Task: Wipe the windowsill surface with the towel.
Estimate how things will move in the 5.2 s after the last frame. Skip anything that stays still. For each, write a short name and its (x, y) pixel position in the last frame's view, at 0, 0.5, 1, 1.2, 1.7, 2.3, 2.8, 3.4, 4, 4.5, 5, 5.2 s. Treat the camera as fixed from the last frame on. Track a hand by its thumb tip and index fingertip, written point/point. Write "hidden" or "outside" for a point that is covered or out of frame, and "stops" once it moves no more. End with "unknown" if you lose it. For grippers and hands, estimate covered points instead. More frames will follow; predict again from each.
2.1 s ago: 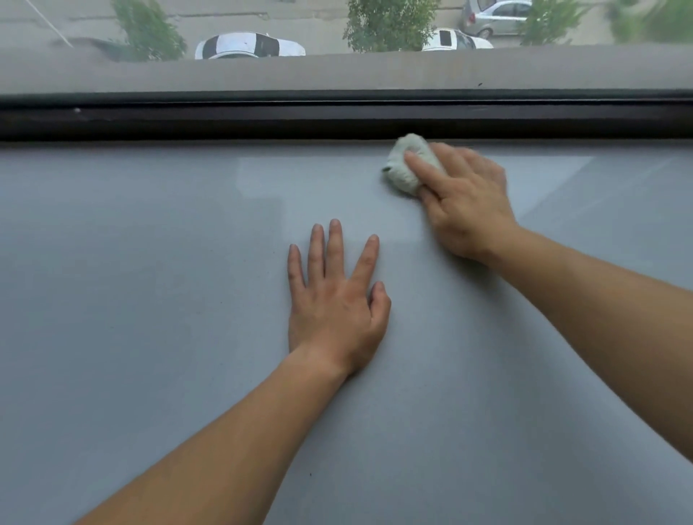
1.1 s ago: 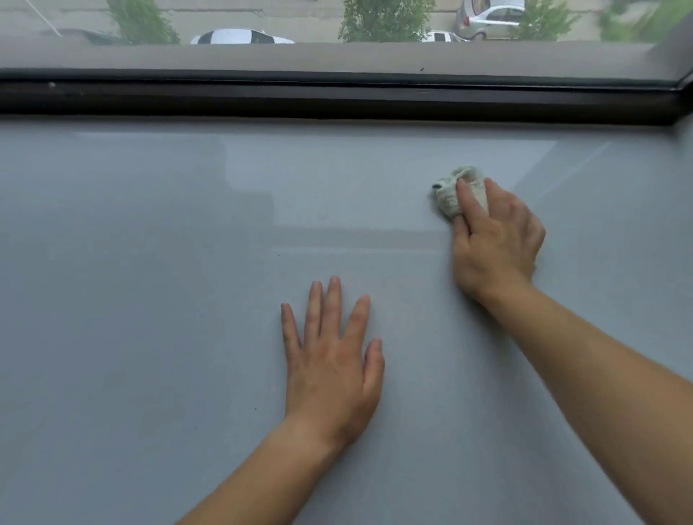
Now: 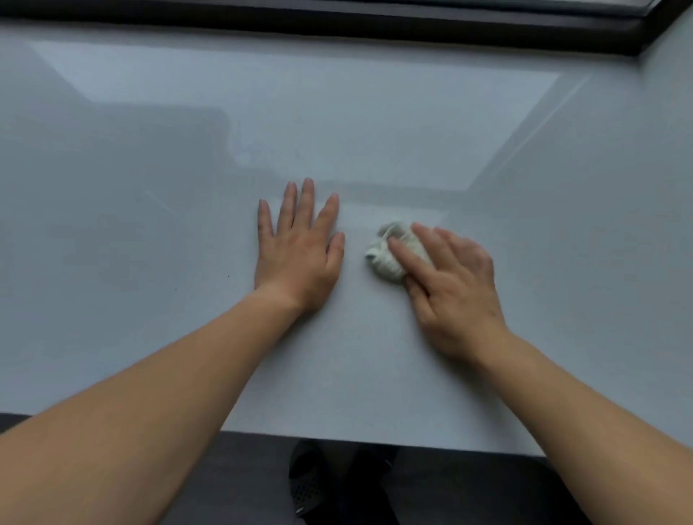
small white towel: (394, 251) (405, 296) (396, 347) (425, 355) (500, 253) (448, 216) (481, 128) (456, 68) (568, 66) (529, 119) (524, 201) (566, 198)
left hand: (336, 232)/(329, 191) (311, 316)/(311, 269) (311, 307)/(313, 270) (349, 283)/(350, 246) (393, 258)/(375, 218) (392, 259)/(374, 219) (424, 139)/(421, 107) (441, 131)/(435, 96) (444, 128)/(435, 91) (444, 130)/(434, 95) (465, 177)/(451, 142) (478, 254)/(459, 221)
right hand: (411, 278)/(397, 242) (414, 327)/(409, 286) (399, 383)/(402, 335) (440, 391)/(430, 344) (506, 288)/(503, 248) (461, 247)/(445, 212) (494, 146)/(481, 118) (466, 88)/(458, 60) (567, 87)/(573, 59) (532, 146)/(535, 114) (539, 231)/(528, 198) (563, 229)/(568, 195)

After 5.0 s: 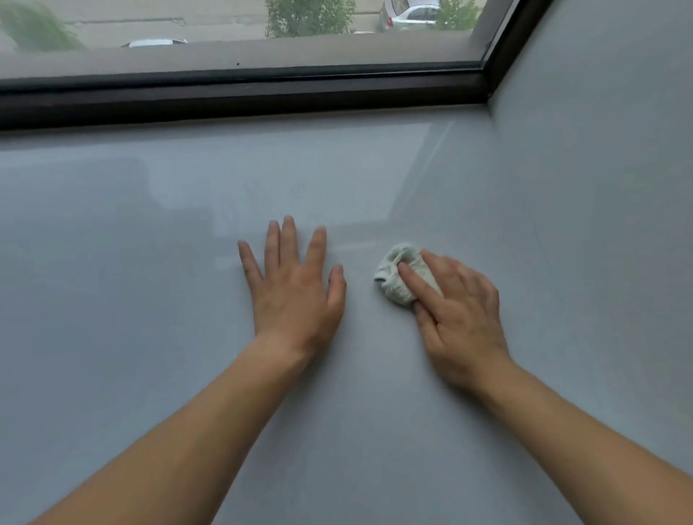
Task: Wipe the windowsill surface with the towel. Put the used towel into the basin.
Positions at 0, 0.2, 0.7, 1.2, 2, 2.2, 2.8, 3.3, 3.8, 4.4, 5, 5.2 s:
small white towel: (404, 274) (442, 265) (419, 399) (518, 440) (467, 150) (459, 113) (523, 294) (543, 471) outside hidden hidden hidden
left hand: (335, 267)/(319, 226) (358, 355)/(340, 311) (367, 391)/(343, 333) (370, 380)/(345, 334) (384, 260)/(367, 216) (381, 261)/(364, 216) (382, 263)/(365, 225) (345, 508)/(318, 441) outside unknown
right hand: (422, 305)/(407, 269) (445, 297)/(444, 259) (436, 442)/(425, 388) (537, 482)/(518, 430) (471, 176)/(474, 138) (459, 143)/(463, 103) (525, 330)/(534, 291) (546, 510)/(538, 459) outside unknown

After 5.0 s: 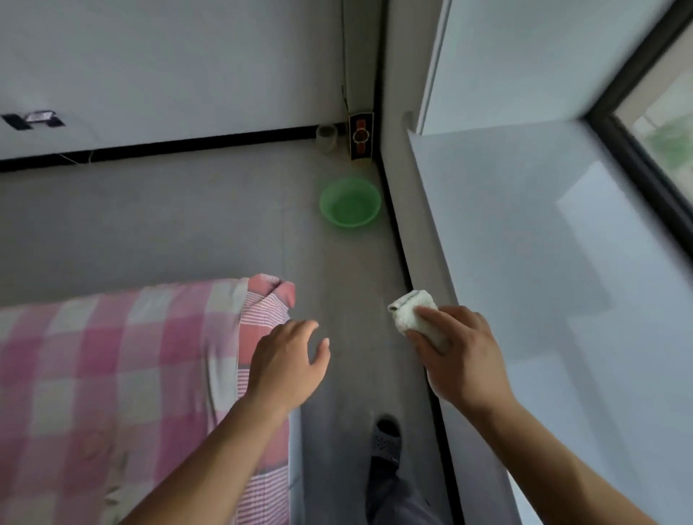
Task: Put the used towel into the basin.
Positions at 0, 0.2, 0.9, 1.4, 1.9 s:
small white towel: (418, 317) (384, 237) (334, 106) (347, 109) (348, 170)
left hand: (324, 343)/(315, 330) (302, 277)/(296, 274) (280, 138)/(273, 138) (316, 100)/(312, 110) (327, 158)/(327, 161)
right hand: (414, 334)/(421, 312) (381, 252)/(386, 234) (332, 115)/(334, 104) (344, 112)/(348, 108) (343, 170)/(349, 172)

